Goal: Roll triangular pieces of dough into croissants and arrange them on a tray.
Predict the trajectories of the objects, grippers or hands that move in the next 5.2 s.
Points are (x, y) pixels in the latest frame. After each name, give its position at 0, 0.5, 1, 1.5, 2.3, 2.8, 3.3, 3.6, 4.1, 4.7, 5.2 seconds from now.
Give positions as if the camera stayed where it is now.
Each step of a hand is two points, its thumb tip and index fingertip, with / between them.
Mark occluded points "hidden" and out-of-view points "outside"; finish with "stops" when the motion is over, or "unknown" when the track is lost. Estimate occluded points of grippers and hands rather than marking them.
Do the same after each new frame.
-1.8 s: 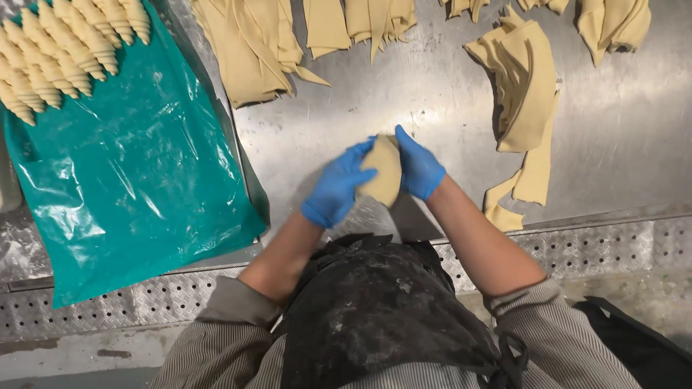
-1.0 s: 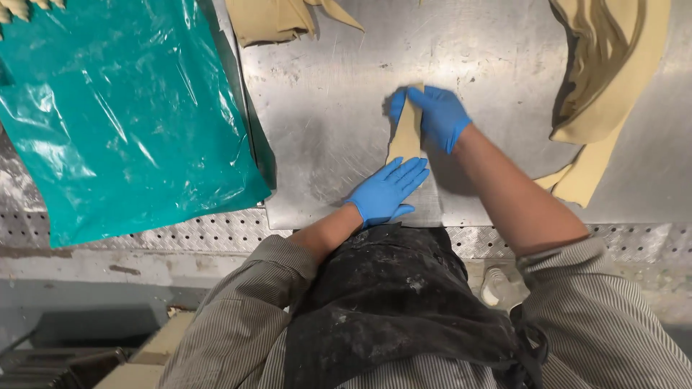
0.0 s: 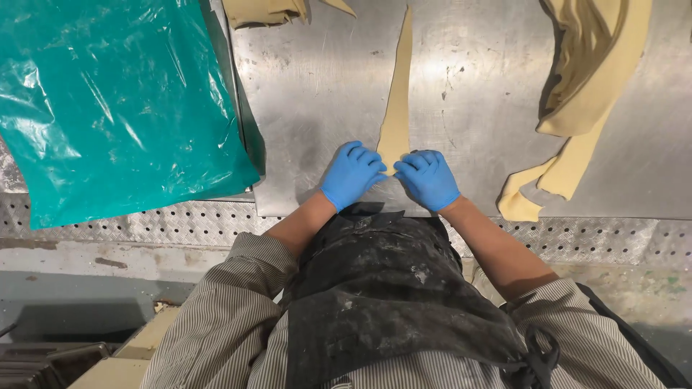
dough triangle rolled into a croissant: (397, 117) (401, 107) (400, 104) (399, 114) (410, 158) (402, 192) (408, 198) (405, 201) (406, 193) (397, 190) (382, 178)
left hand: (383, 178)/(380, 169) (388, 184)/(394, 151) (383, 164)/(388, 129) (365, 157)/(362, 123) (389, 156)/(396, 154) (363, 187)/(369, 176) (359, 197)/(369, 182) (357, 192)/(367, 174) (364, 187)/(375, 168) (369, 182)/(378, 167) (354, 171)/(369, 157)
right hand: (396, 179)/(397, 167) (389, 188)/(401, 153) (387, 170)/(401, 133) (378, 179)/(381, 141) (432, 151)/(410, 123) (431, 187)/(410, 146) (428, 201)/(407, 155) (425, 198)/(404, 157) (422, 198)/(404, 155) (416, 190)/(393, 154) (404, 178)/(387, 142)

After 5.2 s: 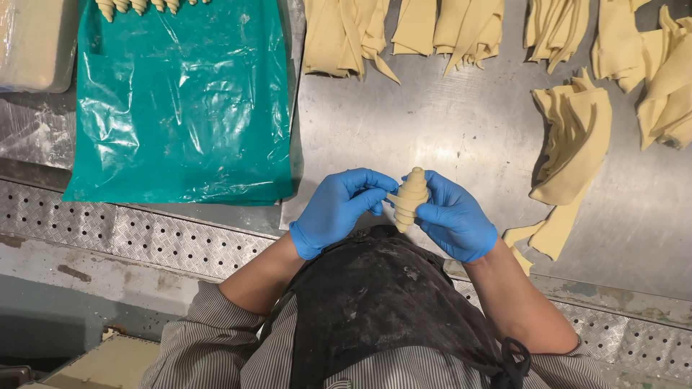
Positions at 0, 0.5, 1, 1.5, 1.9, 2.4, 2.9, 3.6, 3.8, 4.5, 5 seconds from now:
dough triangle rolled into a croissant: (410, 199) (303, 116) outside outside outside outside outside outside outside outside hidden
dough triangle rolled into a croissant: hidden hidden hidden hidden hidden hidden (301, 26) (376, 105) (397, 177) (401, 190) (420, 163)
left hand: (381, 194)/(393, 186) (317, 145)/(317, 116) (220, 1)/outside (285, 19)/outside (434, 105)/(430, 68) (352, 64)/(314, 27) (306, 49)/(277, 33) (378, 81)/(381, 66) (399, 183)/(407, 169) (390, 225)/(398, 200) (388, 233)/(392, 191)
right hand: (420, 207)/(406, 178) (327, 146)/(329, 128) (368, 143)/(371, 133) (406, 185)/(407, 177) (459, 225)/(475, 214) (527, 203)/(555, 204) (519, 222)/(533, 217) (437, 162)/(410, 159) (435, 146)/(406, 144) (411, 179)/(403, 169) (432, 152)/(426, 147)

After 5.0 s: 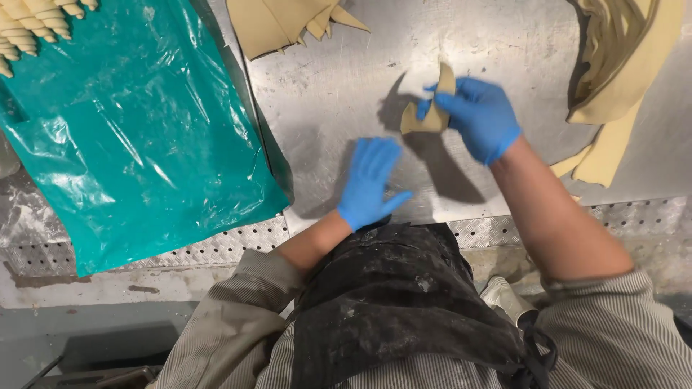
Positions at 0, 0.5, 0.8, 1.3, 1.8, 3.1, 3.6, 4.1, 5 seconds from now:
dough triangle rolled into a croissant: (430, 111) (417, 161) (410, 135) (401, 123) (404, 130) (418, 112) (418, 157) (397, 217) (409, 219)
left hand: (413, 197)/(406, 151) (413, 203)/(410, 161) (411, 206)/(421, 168) (409, 208)/(415, 166) (392, 190)/(389, 180) (368, 177)/(354, 142) (392, 162)/(397, 138) (348, 242)/(354, 224) (348, 230)/(358, 215)
right hand: (440, 97)/(433, 90) (419, 135)/(415, 130) (410, 63)/(409, 60) (407, 30)/(415, 4) (410, 191)/(407, 180) (407, 164)/(401, 134) (434, 144)/(407, 132) (417, 226)/(391, 189) (421, 236)/(393, 190)

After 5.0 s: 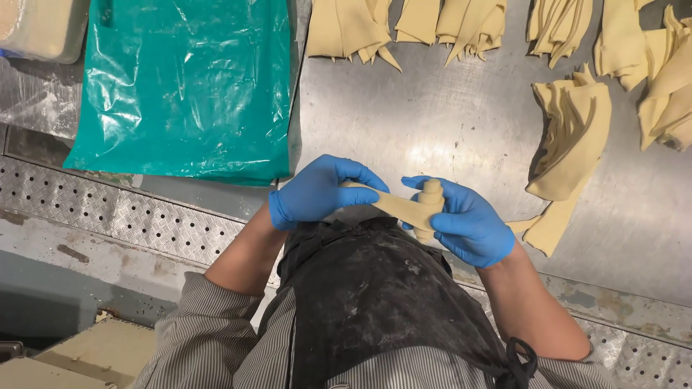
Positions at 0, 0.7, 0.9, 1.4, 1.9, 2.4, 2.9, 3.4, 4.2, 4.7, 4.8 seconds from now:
dough triangle rolled into a croissant: (419, 210) (417, 204) (423, 208) (419, 198) (417, 190) (408, 181) (347, 101) outside outside stops
dough triangle rolled into a croissant: hidden hidden hidden hidden hidden hidden hidden hidden (334, 21) (332, 43) (333, 38)
left hand: (375, 198)/(383, 191) (379, 199)/(388, 189) (377, 198)/(388, 188) (379, 194)/(391, 185) (382, 187)/(392, 179) (384, 179)/(394, 172) (354, 128)/(360, 103) outside (342, 52)/(306, 34) (332, 48)/(328, 51) (334, 50)/(328, 42)
right hand: (430, 222)/(411, 184) (426, 224)/(406, 186) (434, 219)/(414, 182) (424, 210)/(409, 178) (425, 206)/(409, 175) (422, 191)/(403, 169) (376, 134)/(378, 123) (408, 123)/(406, 121) (421, 182)/(416, 178) (441, 209)/(432, 203) (442, 205)/(434, 200)

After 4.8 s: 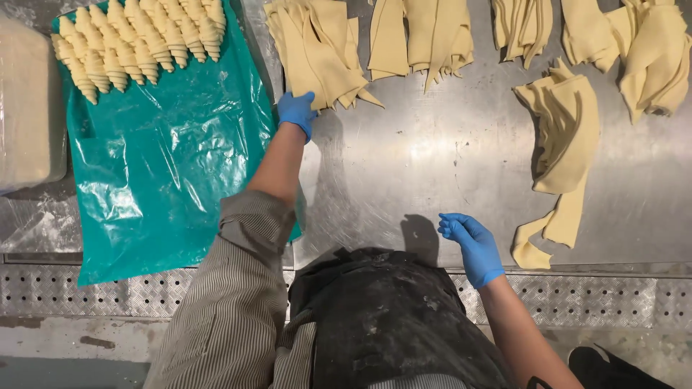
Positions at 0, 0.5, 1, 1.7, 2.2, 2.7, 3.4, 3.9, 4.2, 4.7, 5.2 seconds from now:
dough triangle rolled into a croissant: (309, 80) (367, 141) (406, 184) (517, 213) (502, 211) (461, 210) (452, 236) (412, 175) (411, 182) (411, 178) (409, 173)
folded dough triangle: hidden (367, 184) (414, 195) (414, 214) (355, 135) (332, 118) stops
left hand: (313, 92)/(305, 85) (360, 138)/(362, 122) (417, 191)/(392, 170) (386, 198)/(400, 162) (367, 179)/(354, 159) (467, 217)/(476, 206) (385, 219)/(370, 195) (421, 261)/(432, 223) (413, 251)/(420, 216) (397, 226)/(399, 212) (401, 239)/(406, 209)
right hand: (452, 223)/(443, 217) (376, 160)/(379, 124) (419, 178)/(409, 180) (525, 219)/(523, 203) (514, 218)/(517, 200) (507, 211)/(461, 209) (452, 229)/(438, 220) (409, 111)/(398, 113) (433, 132)/(440, 110) (421, 227)/(418, 217) (410, 240)/(417, 208)

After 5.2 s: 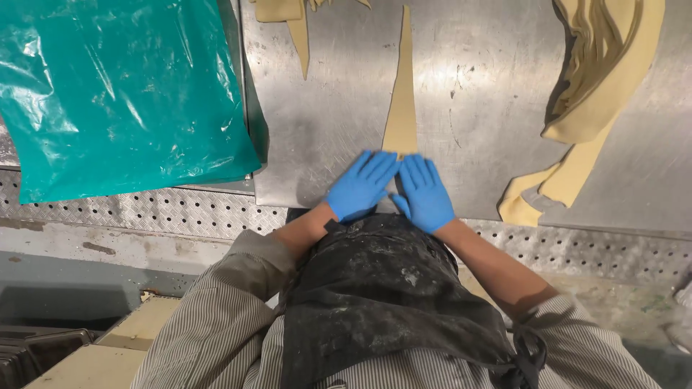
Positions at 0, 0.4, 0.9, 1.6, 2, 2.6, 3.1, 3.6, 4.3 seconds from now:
dough triangle rolled into a croissant: (401, 119) (408, 118) (412, 105) (414, 165) (409, 187) (413, 189) (414, 188) (409, 182) (409, 175)
left hand: (385, 192)/(393, 160) (377, 156)/(374, 120) (354, 155)/(341, 122) (385, 169)/(392, 166) (363, 183)/(365, 180) (360, 186)/(366, 177) (361, 186)/(368, 175) (368, 181)/(376, 168) (362, 171)/(368, 160)
right hand: (393, 194)/(405, 159) (390, 193)/(393, 160) (394, 157)/(395, 123) (430, 161)/(413, 140) (428, 196)/(403, 158) (428, 199)/(401, 162) (423, 199)/(402, 170) (419, 199)/(395, 165) (412, 190)/(390, 158)

